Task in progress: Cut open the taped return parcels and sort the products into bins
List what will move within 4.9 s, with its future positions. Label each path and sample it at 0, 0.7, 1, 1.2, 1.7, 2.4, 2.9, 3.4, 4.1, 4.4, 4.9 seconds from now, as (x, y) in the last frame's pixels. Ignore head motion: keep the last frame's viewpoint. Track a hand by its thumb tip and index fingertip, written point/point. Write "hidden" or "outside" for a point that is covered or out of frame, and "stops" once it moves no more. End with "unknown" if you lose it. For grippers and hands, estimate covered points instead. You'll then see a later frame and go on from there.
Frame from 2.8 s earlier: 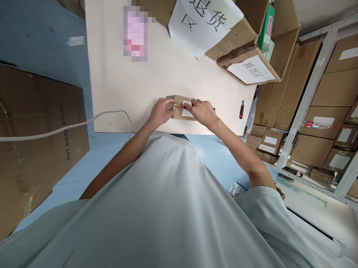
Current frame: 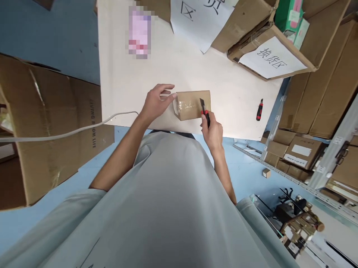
red and black utility knife: (206, 115) (184, 118) (182, 116) (182, 114) (182, 120) (204, 122) (212, 113) (210, 110) (210, 114) (209, 112) (209, 122)
left hand: (174, 97)/(174, 89) (184, 97)/(184, 94) (184, 96)/(184, 94) (183, 95)/(183, 92) (183, 96)/(183, 94) (186, 95)/(184, 90) (209, 106)/(207, 104) (207, 105)/(207, 104) (207, 106)/(206, 105) stops
right hand: (201, 117)/(199, 111) (182, 120)/(185, 110) (182, 120)/(186, 112) (182, 118)/(185, 112) (186, 127)/(185, 118) (204, 124)/(203, 116) (213, 116)/(211, 107) (210, 114)/(211, 105) (213, 120)/(211, 110) (212, 120)/(210, 110) (212, 125)/(210, 117)

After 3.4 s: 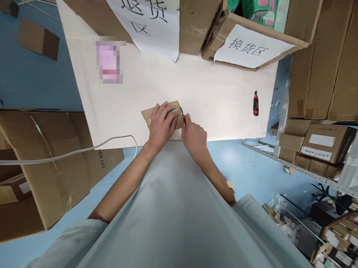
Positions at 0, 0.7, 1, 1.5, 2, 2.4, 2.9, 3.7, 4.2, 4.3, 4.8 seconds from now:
small brown cardboard parcel: (164, 116) (165, 118) (164, 116) (166, 118) (155, 123) (142, 126) (176, 121) (176, 118) (176, 119) stops
red and black utility knife: (185, 120) (186, 124) (185, 122) (188, 132) (191, 122) (182, 124) (201, 122) (171, 123) (174, 121) (181, 121) (207, 119)
left hand: (178, 117)/(180, 115) (179, 118)/(180, 116) (178, 117)/(179, 116) (178, 119)/(179, 117) (152, 130)/(151, 117) (129, 135)/(129, 122) (159, 124)/(158, 113) stops
right hand: (185, 125)/(186, 114) (190, 130)/(189, 119) (189, 131)/(187, 119) (191, 136)/(190, 126) (188, 116)/(188, 119) (178, 115)/(180, 120) (197, 123)/(198, 121) (174, 124)/(173, 120) (181, 123)/(177, 118) (188, 123)/(182, 118) (216, 119)/(208, 116)

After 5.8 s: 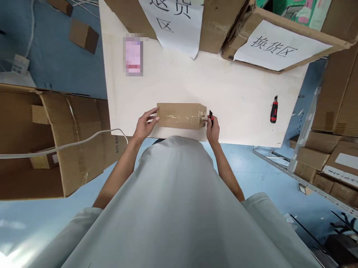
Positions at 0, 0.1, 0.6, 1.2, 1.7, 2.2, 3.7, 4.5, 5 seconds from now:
small brown cardboard parcel: (181, 116) (180, 115) (188, 113) (185, 113) (185, 113) (186, 113) (186, 111) (188, 115) (187, 114)
red and black utility knife: (211, 119) (208, 119) (206, 116) (178, 127) (171, 125) (168, 127) (204, 121) (207, 126) (209, 124)
left hand: (160, 117)/(158, 108) (158, 117)/(156, 108) (173, 120)/(175, 113) (176, 106)/(176, 102) (175, 107)/(176, 103) (175, 106)/(176, 102) (199, 117)/(202, 113) (200, 120)/(204, 115) (198, 121)/(201, 117)
right hand: (210, 119)/(204, 116) (208, 118)/(205, 118) (206, 115)/(205, 114) (180, 128)/(183, 119) (174, 126)/(178, 118) (171, 126)/(175, 124) (204, 122)/(207, 112) (205, 132)/(208, 122) (205, 131)/(207, 121)

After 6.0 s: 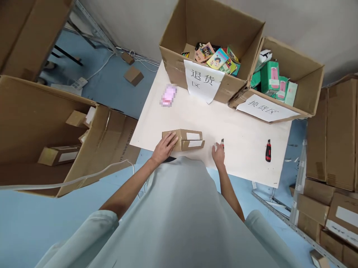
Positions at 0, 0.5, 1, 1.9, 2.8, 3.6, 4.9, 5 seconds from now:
small brown cardboard parcel: (183, 140) (189, 135) (199, 136) (200, 134) (203, 136) (201, 135) stops
red and black utility knife: (222, 145) (222, 154) stops
green and pink product box: hidden hidden (200, 136) (200, 136) (200, 136) (203, 136) (208, 133) (209, 132)
left hand: (173, 145)/(179, 138) (171, 138)/(176, 130) (185, 137)/(183, 137) (184, 138)/(187, 124) (194, 139)/(200, 138) (195, 134)/(198, 127) (199, 137)/(205, 129) (200, 137)/(206, 129)
right hand: (214, 146)/(215, 143) (208, 139)/(205, 140) unknown

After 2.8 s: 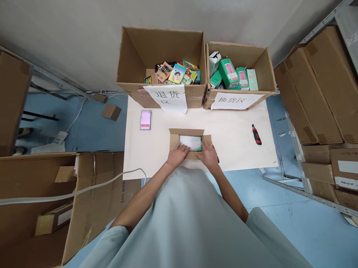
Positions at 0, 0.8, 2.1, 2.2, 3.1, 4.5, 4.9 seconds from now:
green and pink product box: (191, 144) (191, 144) (193, 140) (193, 140) (198, 147) (225, 143) (231, 146)
left hand: (182, 152)/(188, 148) (182, 146)/(182, 139) (185, 148)/(189, 138) (186, 147)/(189, 138) (186, 155)/(192, 140) (230, 133)/(219, 119) (243, 135)/(235, 122)
right hand: (198, 153)/(200, 142) (198, 155)/(201, 140) (197, 145)/(203, 136) (196, 143)/(202, 135) (206, 145)/(212, 132) (219, 155)/(232, 145) (231, 157)/(240, 146)

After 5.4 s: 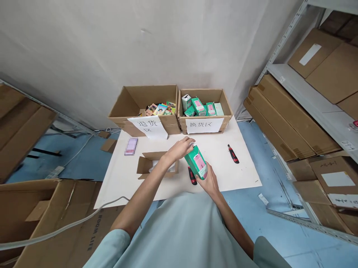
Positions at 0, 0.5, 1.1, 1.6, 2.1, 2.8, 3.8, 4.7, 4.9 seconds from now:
green and pink product box: (196, 162) (196, 160) (193, 158) (190, 158) (203, 164) (191, 159) stops
light green bottle: hidden hidden hidden (183, 147) (179, 140) (190, 152) (194, 151) (193, 155) (193, 156)
left hand: (193, 145)/(195, 142) (185, 146)/(191, 145) (188, 149)/(186, 148) (183, 150)/(184, 145) (172, 130)/(173, 125) (181, 132)/(185, 136) (186, 136)/(186, 137) (188, 140)/(188, 138) (189, 141)/(189, 139)
right hand: (198, 176)/(203, 161) (199, 173)/(205, 159) (200, 171)/(204, 157) (201, 174)/(203, 160) (208, 176)/(215, 166) (196, 161)/(196, 159) unknown

